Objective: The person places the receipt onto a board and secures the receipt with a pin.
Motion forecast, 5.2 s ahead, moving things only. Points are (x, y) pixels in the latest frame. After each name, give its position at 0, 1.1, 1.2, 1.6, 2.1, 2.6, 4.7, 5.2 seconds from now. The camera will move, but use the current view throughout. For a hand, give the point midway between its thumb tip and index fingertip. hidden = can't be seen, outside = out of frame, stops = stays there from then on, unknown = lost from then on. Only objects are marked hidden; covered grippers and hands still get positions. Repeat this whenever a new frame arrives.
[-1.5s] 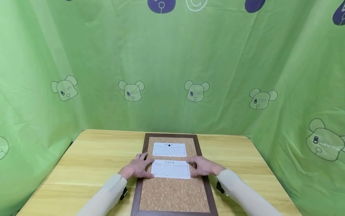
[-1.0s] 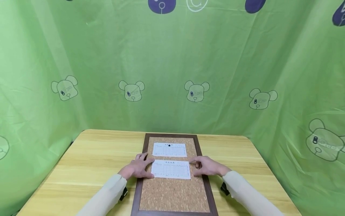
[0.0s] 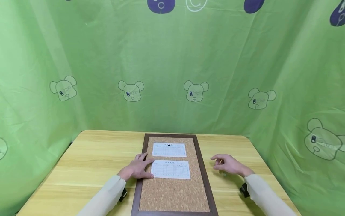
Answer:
small white push pin: hidden (224, 175) (224, 175) (224, 175) (224, 174) (223, 173) (218, 169) (217, 168)
right hand: (220, 163) (231, 170) (230, 171) (230, 172) (229, 173) (229, 172) (225, 168) (223, 168)

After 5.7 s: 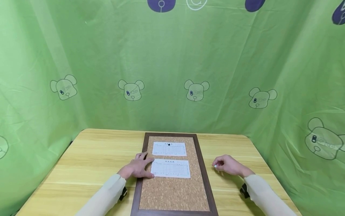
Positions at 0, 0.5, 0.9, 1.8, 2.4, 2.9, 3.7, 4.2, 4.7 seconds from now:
small white push pin: (215, 166) (215, 167) (214, 166) (209, 165) (198, 162) (192, 160) (181, 160) (177, 160) (174, 161)
right hand: (222, 166) (222, 167) (221, 167) (216, 166) (205, 162) (198, 160) (189, 159) (185, 160) (183, 161)

